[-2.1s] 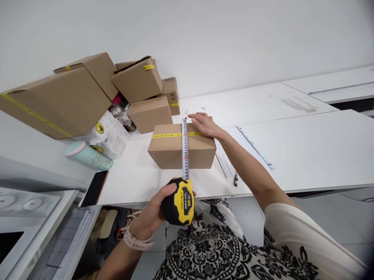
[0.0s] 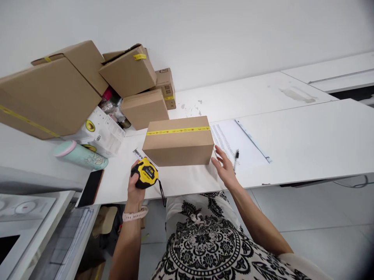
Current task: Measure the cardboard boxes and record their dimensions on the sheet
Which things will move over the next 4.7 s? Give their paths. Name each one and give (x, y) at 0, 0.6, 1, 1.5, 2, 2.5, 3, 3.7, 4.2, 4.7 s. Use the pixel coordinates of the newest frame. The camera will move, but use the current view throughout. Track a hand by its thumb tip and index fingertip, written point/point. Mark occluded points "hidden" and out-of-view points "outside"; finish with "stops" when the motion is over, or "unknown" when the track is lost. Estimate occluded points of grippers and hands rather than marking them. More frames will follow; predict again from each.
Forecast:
yellow and black tape measure: (146, 173) (143, 154) (170, 145) (161, 147) stops
cardboard box with yellow tape stripe: (178, 142) (178, 153) stops
black and clear pen: (236, 161) (236, 161) (238, 164) (272, 148) (266, 154) (265, 155) (264, 151) (263, 154) stops
left hand: (140, 172)/(142, 164) (150, 149)/(146, 136) (177, 150)/(173, 132) (241, 201)/(244, 182) (241, 187)/(241, 168) (239, 186)/(240, 169) stops
right hand: (212, 157)/(212, 146) (215, 137)/(212, 133) (234, 153)/(239, 151) (253, 153)/(249, 150) (243, 156)/(239, 155) (241, 157)/(242, 158) (241, 158)/(249, 161) stops

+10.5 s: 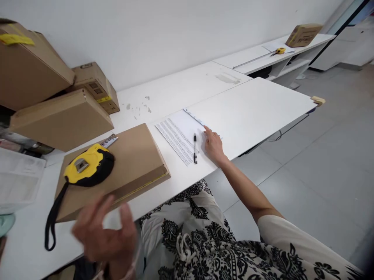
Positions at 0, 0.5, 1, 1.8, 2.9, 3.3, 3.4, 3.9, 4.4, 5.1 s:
yellow and black tape measure: (89, 166) (92, 167) (99, 166) (87, 182) (29, 192) (24, 201) (22, 204) (28, 206) (11, 208) (12, 212)
left hand: (130, 201)/(115, 193) (106, 177)/(64, 156) (107, 171)/(81, 155) (67, 195)/(57, 167) outside/(3, 187) outside/(3, 197) outside/(2, 201) outside/(9, 204) outside outside
right hand: (209, 140)/(203, 127) (207, 137)/(205, 129) (206, 139)/(204, 132) (179, 135)/(174, 131) (149, 142)/(155, 146) (143, 140)/(144, 144) (143, 140)/(144, 144) (141, 141)/(142, 145) stops

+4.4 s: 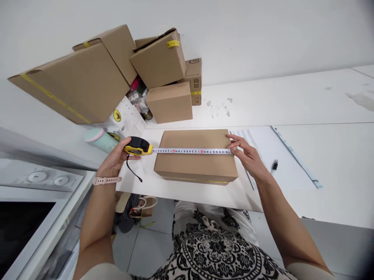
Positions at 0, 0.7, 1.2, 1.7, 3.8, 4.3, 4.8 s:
yellow and black tape measure: (138, 147) (138, 149) (140, 175) (202, 231) hidden (208, 229) (212, 237)
cardboard box with yellow tape stripe: (195, 156) (195, 156) (195, 156) (195, 156) (207, 157) (198, 147) (198, 147)
left hand: (133, 139)/(137, 144) (132, 141)/(136, 146) (131, 175)/(139, 168) (194, 234)/(208, 199) unknown
right hand: (231, 147)/(228, 150) (231, 148)/(227, 150) (248, 130)/(240, 128) (218, 126)/(213, 127) (249, 157)/(252, 142) (233, 117)/(226, 116) (212, 117)/(215, 124)

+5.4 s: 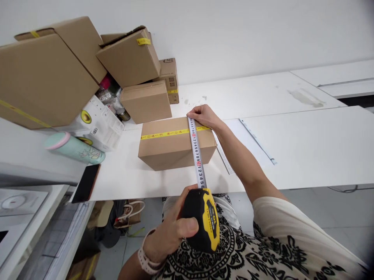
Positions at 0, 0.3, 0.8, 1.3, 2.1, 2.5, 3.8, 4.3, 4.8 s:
yellow and black tape measure: (200, 219) (206, 220) (204, 209) (199, 185) (192, 174) stops
black and clear pen: (245, 151) (245, 151) (245, 151) (241, 160) (271, 165) (275, 165) (272, 162) stops
left hand: (197, 222)/(206, 189) (201, 226)/(210, 190) (212, 234)/(203, 178) (198, 193)/(202, 168) (247, 201)/(248, 178) (247, 191)/(247, 173) stops
right hand: (187, 115)/(190, 119) (186, 115)/(190, 120) (208, 131)/(204, 136) (243, 154)/(248, 156) (264, 156)/(252, 156) (253, 159)/(251, 162) (246, 164)/(254, 167) stops

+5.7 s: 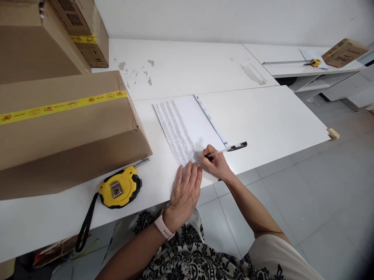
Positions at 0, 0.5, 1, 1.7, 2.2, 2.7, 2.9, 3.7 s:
black and clear pen: (224, 151) (224, 150) (226, 150) (225, 150) (226, 150) (227, 149) (226, 150) (202, 154)
left hand: (197, 187)/(200, 167) (197, 187)/(200, 167) (197, 187)/(200, 166) (198, 187)/(201, 167) (198, 187)/(200, 167) (197, 187)/(200, 167) (197, 187)/(200, 167) (169, 200)/(169, 190)
right hand: (199, 157)/(207, 159) (200, 157)/(207, 159) (201, 156)/(207, 158) (201, 156)/(207, 158) (201, 155)/(208, 158) (201, 155)/(208, 157) (202, 155)/(208, 157) (214, 149)/(210, 132)

